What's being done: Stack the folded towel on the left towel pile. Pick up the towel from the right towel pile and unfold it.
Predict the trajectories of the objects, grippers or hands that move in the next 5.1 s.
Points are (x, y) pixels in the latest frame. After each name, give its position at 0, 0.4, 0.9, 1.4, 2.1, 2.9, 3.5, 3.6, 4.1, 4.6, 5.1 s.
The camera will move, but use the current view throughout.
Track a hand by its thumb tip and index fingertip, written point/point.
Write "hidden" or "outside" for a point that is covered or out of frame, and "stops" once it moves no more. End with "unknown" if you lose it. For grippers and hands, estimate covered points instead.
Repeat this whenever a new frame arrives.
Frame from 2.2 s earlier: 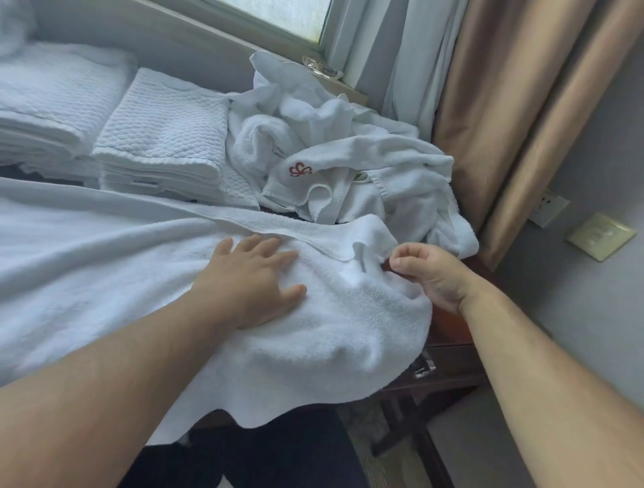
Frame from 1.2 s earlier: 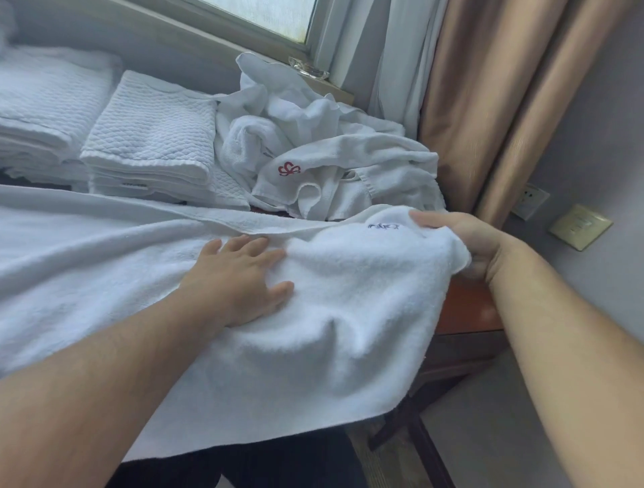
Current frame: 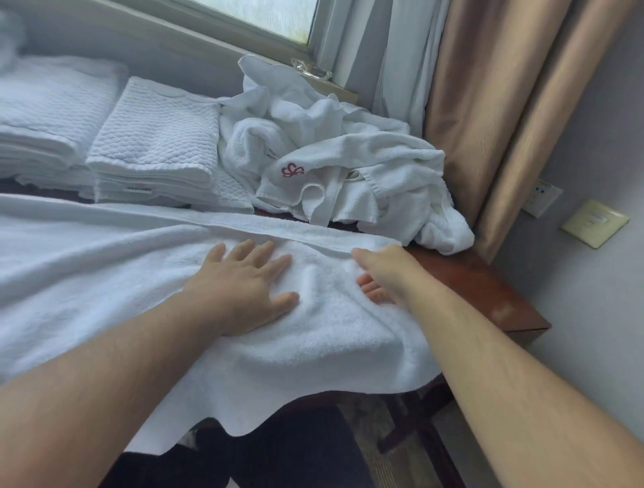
white towel with blue flower logo: (166, 277) (156, 280) (186, 268) (210, 294) (204, 297) (208, 291) (202, 293) (202, 294) (191, 288) (303, 308) (249, 295)
left hand: (298, 292)/(292, 250) (299, 294)/(293, 250) (303, 270)/(289, 249) (305, 266)/(330, 234) (323, 297)/(310, 298) (320, 292)/(309, 293) (319, 292)/(311, 294) (317, 292)/(312, 294) (313, 296)/(315, 291) (85, 269)/(65, 242) outside
right hand: (355, 256)/(359, 273) (373, 231)/(373, 240) (415, 238)/(402, 246) (443, 240)/(430, 243) (446, 255)/(445, 255) (456, 299)/(455, 314) (473, 275)/(454, 296) (451, 301)/(462, 322) (378, 270)/(369, 286) (174, 246)/(169, 235) (59, 305)/(40, 300)

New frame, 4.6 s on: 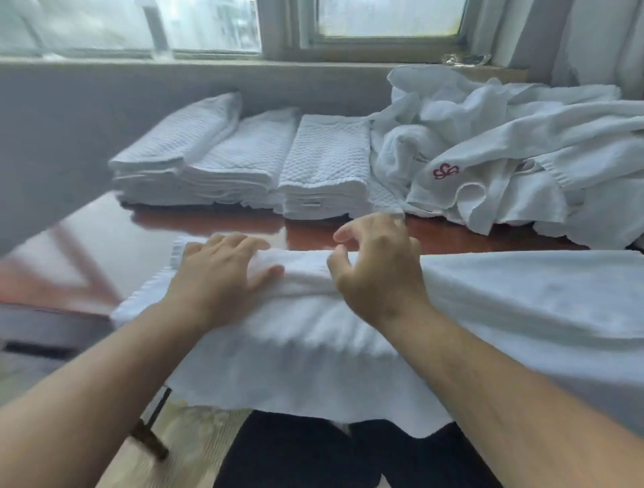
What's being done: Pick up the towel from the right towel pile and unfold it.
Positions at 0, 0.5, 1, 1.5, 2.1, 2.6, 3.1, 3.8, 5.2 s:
white towel with blue flower logo: (463, 317) (401, 298) (396, 267) (402, 286) (410, 288) (415, 284) (421, 280) (425, 283) (420, 286)
left hand: (279, 265)/(266, 246) (221, 248)/(204, 209) (177, 150)/(175, 140) (180, 226)/(181, 233) (168, 220)/(195, 216) (166, 246)/(170, 243) (156, 206)/(163, 211) (192, 234)/(186, 199) (170, 261)/(161, 243)
right hand: (339, 248)/(335, 239) (265, 291)/(255, 287) (246, 290)/(227, 256) (253, 299)/(252, 298) (280, 284)/(314, 247) (289, 298)/(290, 262) (339, 271)/(319, 265) (320, 300)/(309, 275) (294, 272)/(303, 242)

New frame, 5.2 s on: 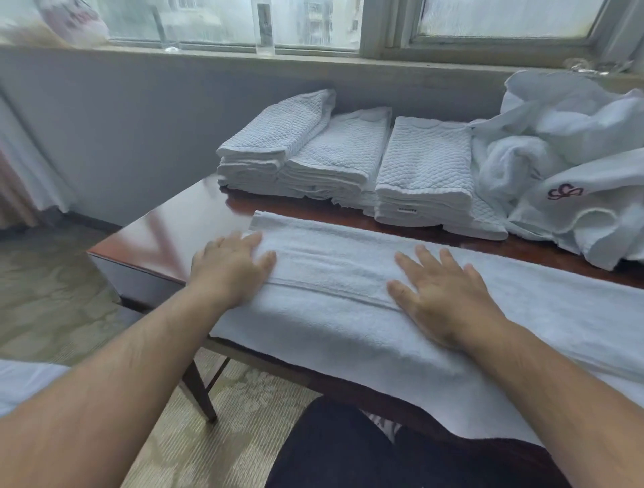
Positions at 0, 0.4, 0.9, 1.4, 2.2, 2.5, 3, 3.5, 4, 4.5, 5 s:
white towel with blue flower logo: (533, 317) (518, 338) (499, 342) (555, 335) (483, 312) (513, 320) (445, 288) (473, 289) (452, 272) (444, 298) (443, 296)
left hand: (270, 249)/(259, 230) (187, 260)/(182, 262) (195, 294)/(189, 284) (214, 292)/(215, 271) (248, 225)/(245, 231) (318, 241)/(325, 219) (604, 355)/(586, 309) outside/(628, 305) (622, 293)/(584, 271) (524, 266)/(502, 257) (511, 256)/(483, 253)
right hand: (391, 279)/(397, 249) (352, 344)/(366, 317) (389, 388)/(344, 331) (400, 333)/(421, 339) (400, 244)/(427, 257) (421, 268)/(439, 259) outside outside outside outside (595, 296)/(591, 300)

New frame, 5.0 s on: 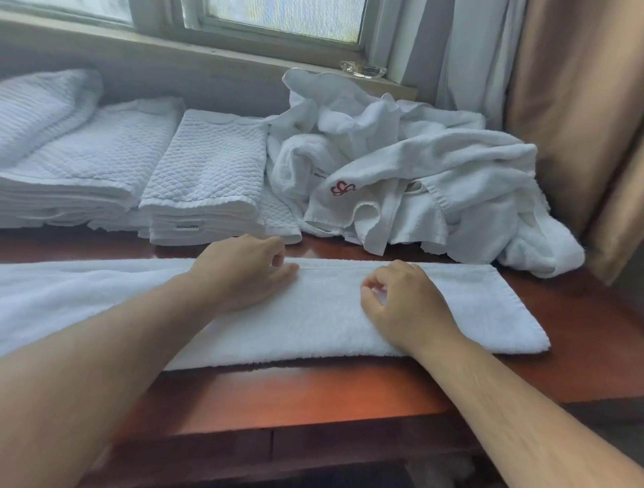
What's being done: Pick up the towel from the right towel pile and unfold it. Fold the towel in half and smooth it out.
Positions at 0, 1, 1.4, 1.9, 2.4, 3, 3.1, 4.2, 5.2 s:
white towel with blue flower logo: (236, 322) (285, 299) (264, 302) (260, 302) (254, 302) (251, 307) (278, 308) (379, 302) (374, 312)
left hand: (297, 262)/(276, 262) (93, 273)/(68, 256) outside outside outside (29, 236)/(9, 250) (97, 229)/(71, 242) (332, 265)/(338, 229) (304, 294)/(315, 266)
right hand: (365, 287)/(364, 291) (134, 303)/(147, 301) (63, 300)/(69, 280) (66, 308)/(72, 282) (62, 319)/(73, 290) (102, 219)/(100, 275) (165, 195)/(135, 254) (445, 254)/(438, 258) (407, 284)/(413, 268)

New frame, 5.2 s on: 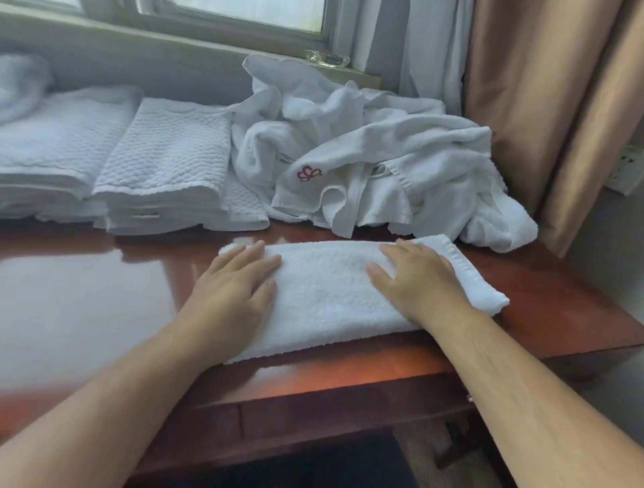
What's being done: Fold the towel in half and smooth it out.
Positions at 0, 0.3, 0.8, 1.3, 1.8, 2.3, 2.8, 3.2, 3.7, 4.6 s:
white towel with blue flower logo: (342, 292) (303, 299) (255, 315) (185, 358) (19, 171) outside (62, 124) (50, 108) (83, 144) (73, 135)
left hand: (270, 276)/(282, 249) (183, 334)/(206, 288) (138, 435)/(157, 349) outside unknown
right hand: (373, 262)/(380, 248) (259, 299)/(263, 300) (205, 433)/(209, 354) (153, 404)/(107, 368) outside outside (72, 11)/(74, 28) (62, 5)/(60, 18) (111, 91)/(106, 99) (100, 97)/(101, 95)

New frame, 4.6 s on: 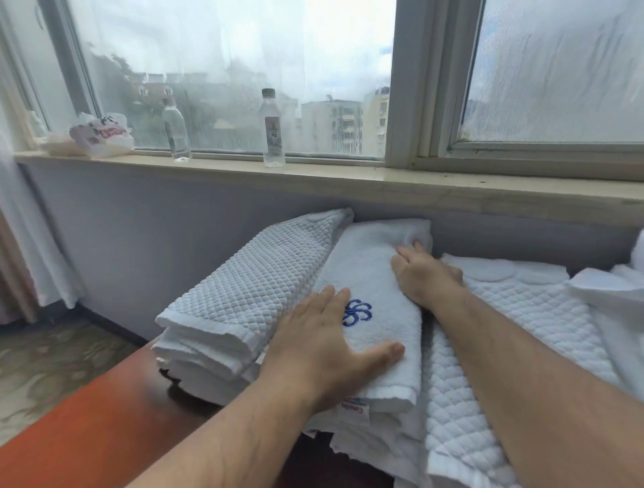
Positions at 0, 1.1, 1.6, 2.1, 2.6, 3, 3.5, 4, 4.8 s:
white towel with blue flower logo: (367, 297) outside stops
left hand: (399, 344)/(346, 279) outside outside unknown
right hand: (399, 253)/(394, 245) outside outside unknown

